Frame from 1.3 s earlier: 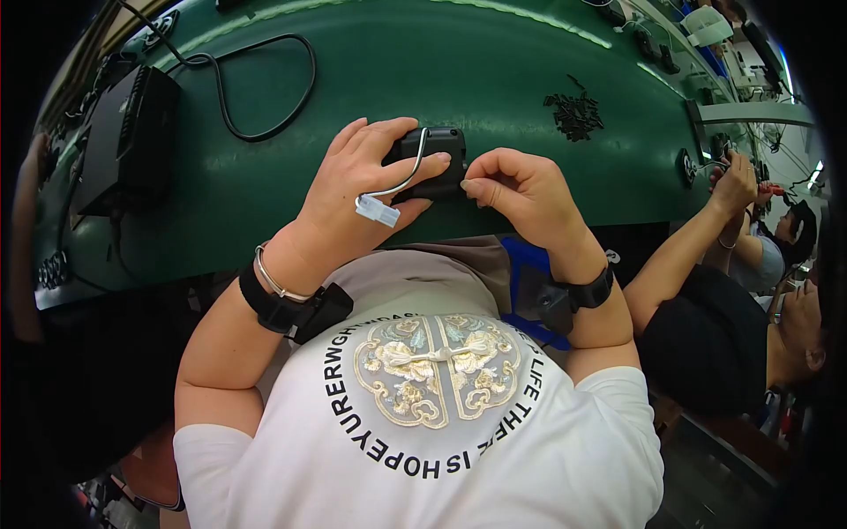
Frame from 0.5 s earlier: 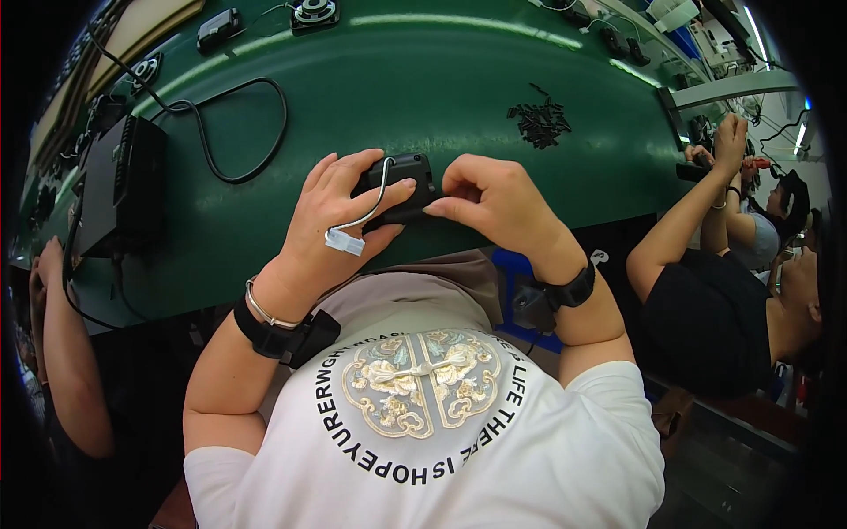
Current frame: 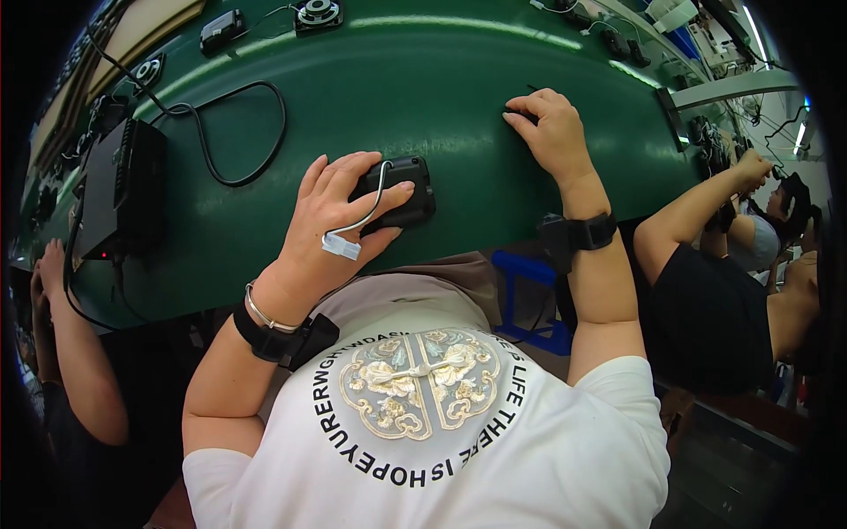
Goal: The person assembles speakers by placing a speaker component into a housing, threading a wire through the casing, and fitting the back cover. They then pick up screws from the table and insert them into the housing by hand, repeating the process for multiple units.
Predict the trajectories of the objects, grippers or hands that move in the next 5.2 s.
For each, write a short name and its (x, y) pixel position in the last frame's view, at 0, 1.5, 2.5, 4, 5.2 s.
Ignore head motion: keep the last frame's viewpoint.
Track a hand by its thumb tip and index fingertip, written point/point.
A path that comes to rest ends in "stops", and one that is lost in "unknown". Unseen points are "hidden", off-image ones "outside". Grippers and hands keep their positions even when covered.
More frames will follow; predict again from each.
left hand: (383, 233)/(410, 189) (387, 222)/(403, 187) (375, 231)/(398, 187) (398, 233)/(421, 196) (403, 225)/(428, 193)
right hand: (509, 114)/(514, 106) (406, 233)/(400, 219) (491, 152)/(486, 138) (371, 165)/(394, 152) (459, 80)/(476, 95)

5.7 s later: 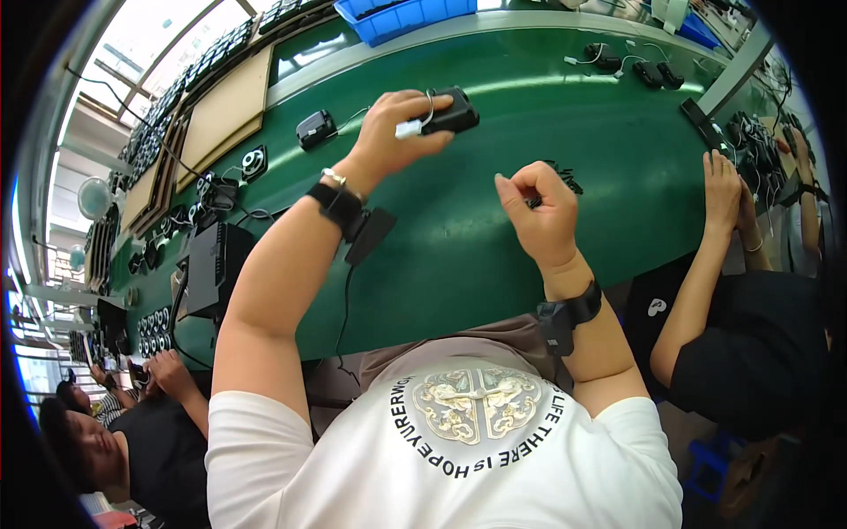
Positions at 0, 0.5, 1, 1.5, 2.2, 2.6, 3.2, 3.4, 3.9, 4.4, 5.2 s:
black speaker housing with white wire: (443, 112) (489, 60) (489, 59) (484, 67) stops
black speaker back cover: (222, 193) (222, 193) (222, 193) (222, 193) (222, 193) (222, 193) (275, 204) (298, 209) (371, 226) (379, 234) (380, 258)
round speaker on black front plate: (253, 161) (253, 161) (253, 161) (253, 161) (253, 161) (263, 156) (278, 150) (299, 133) (450, 254) (444, 252) (413, 277)
left hand: (444, 141)/(445, 99) (481, 83)/(479, 60) (479, 73)/(477, 66) (460, 56)/(472, 51) (437, 67)/(446, 59) (268, 140)/(256, 132) (280, 166)/(278, 137) (297, 153)/(300, 130) (431, 288)/(448, 229) (356, 258)/(366, 214) (385, 273)/(400, 222)
right hand: (500, 177)/(515, 189) (486, 196)/(503, 203) (484, 196)/(502, 206) (482, 199)/(498, 206) (477, 191)/(491, 196) (388, 140)/(400, 132) (348, 161)/(353, 154) (371, 176)/(378, 172) (469, 280)/(472, 245) (460, 279)/(454, 218) (423, 274)/(417, 213)

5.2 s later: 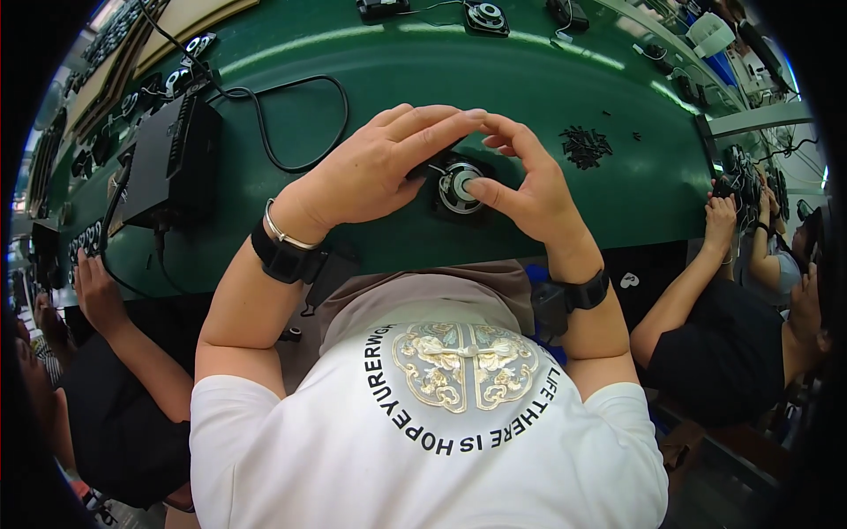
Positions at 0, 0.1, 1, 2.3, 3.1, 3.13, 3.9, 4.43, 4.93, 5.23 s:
black speaker back cover: (430, 156) (449, 156) (474, 156) (484, 183) (481, 191) (481, 190) (479, 190) (446, 206) stops
left hand: (419, 178)/(479, 120) (425, 192)/(494, 146) (442, 134)/(441, 131) (457, 184)/(471, 129) (445, 213)/(491, 123) (445, 213)/(492, 124) (439, 237)/(455, 194) (444, 241)/(467, 200) (431, 244)/(457, 206) (433, 243)/(462, 203)
right hand: (468, 188)/(480, 119) (467, 169)/(469, 108) (468, 200)/(477, 123) (468, 209)/(493, 146) (477, 216)/(494, 158) (477, 217)/(494, 158) (464, 220)/(491, 156) (465, 180)/(472, 156) (439, 177)/(448, 173) (442, 182)/(444, 173)

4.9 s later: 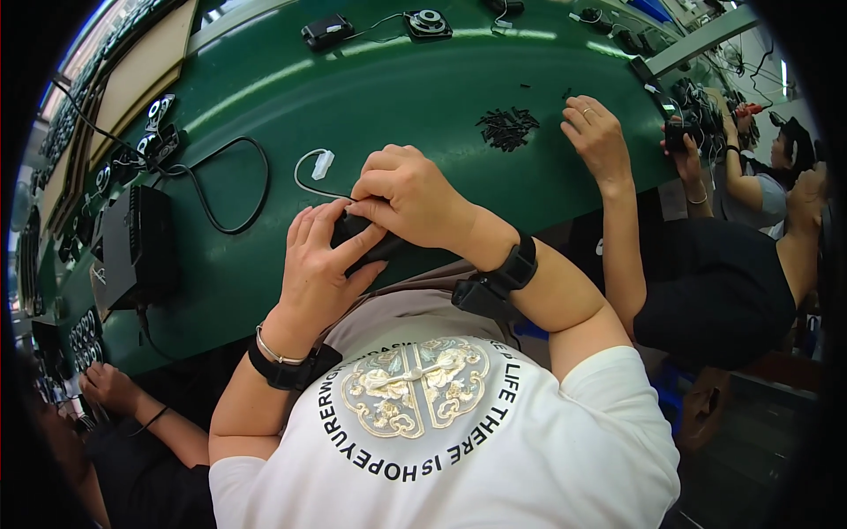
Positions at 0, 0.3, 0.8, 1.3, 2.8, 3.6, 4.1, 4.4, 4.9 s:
right hand: (356, 204)/(364, 198) (363, 207)/(363, 198) (480, 123)/(485, 115) (472, 133)/(475, 126) (476, 124)/(476, 117) (402, 243)/(411, 235) (400, 246)/(414, 232) (500, 161)/(507, 147) (530, 141)/(532, 139)

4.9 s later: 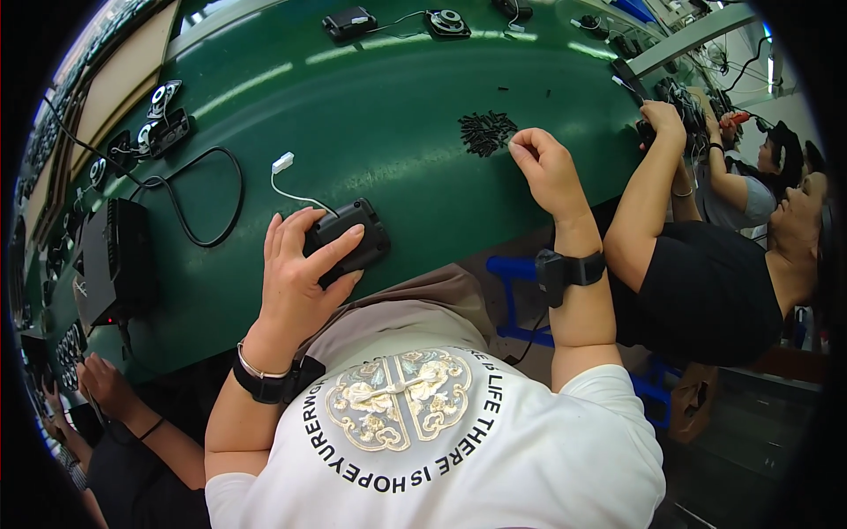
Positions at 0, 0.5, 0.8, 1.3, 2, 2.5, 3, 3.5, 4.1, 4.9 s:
black speaker back cover: (348, 241) (343, 244) (341, 247) (346, 239) (344, 240) (340, 240) (342, 240) (343, 204) (383, 19) (394, 10)
left hand: (346, 277)/(358, 232) (355, 275)/(365, 234) (356, 275)/(366, 238) (351, 275)/(363, 232) (349, 274)/(359, 231) (357, 268)/(366, 227) (357, 273)/(366, 229) (332, 240)/(351, 189) (386, 34)/(392, 13) (353, 4)/(359, 0)
right hand: (509, 145)/(511, 143) (333, 211)/(342, 205) (325, 218)/(339, 209) (487, 140)/(489, 134) (498, 152)/(502, 142) (359, 270)/(353, 265) (408, 190)/(396, 183) (411, 78)/(408, 74) (422, 78)/(420, 75) (414, 82)/(412, 78)

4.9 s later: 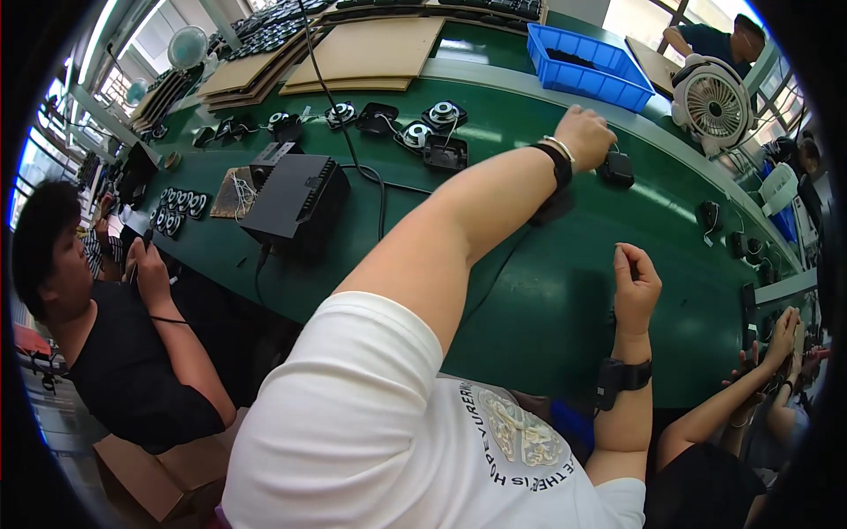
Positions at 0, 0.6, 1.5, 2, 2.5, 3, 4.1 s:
black speaker back cover: (377, 119) (387, 118) (429, 107) (498, 248) (492, 286) (490, 288) (511, 300)
round speaker on black front plate: (417, 135) (417, 135) (437, 142) (505, 281) (506, 315) (502, 313) hidden
black speaker back cover: (445, 155) (465, 142) (509, 152) stops
left hand: (594, 140)/(598, 138) (387, 111)/(369, 104) (409, 98)/(403, 96) (461, 202)/(477, 185) (488, 234)/(493, 228) (488, 247)/(512, 235) (508, 281)/(509, 268)
right hand: (614, 248)/(614, 243) (482, 169)/(474, 145) (431, 164)/(458, 135) (477, 297)/(518, 280) (500, 320)/(543, 260) (478, 312)/(511, 248) (503, 316)/(516, 265)

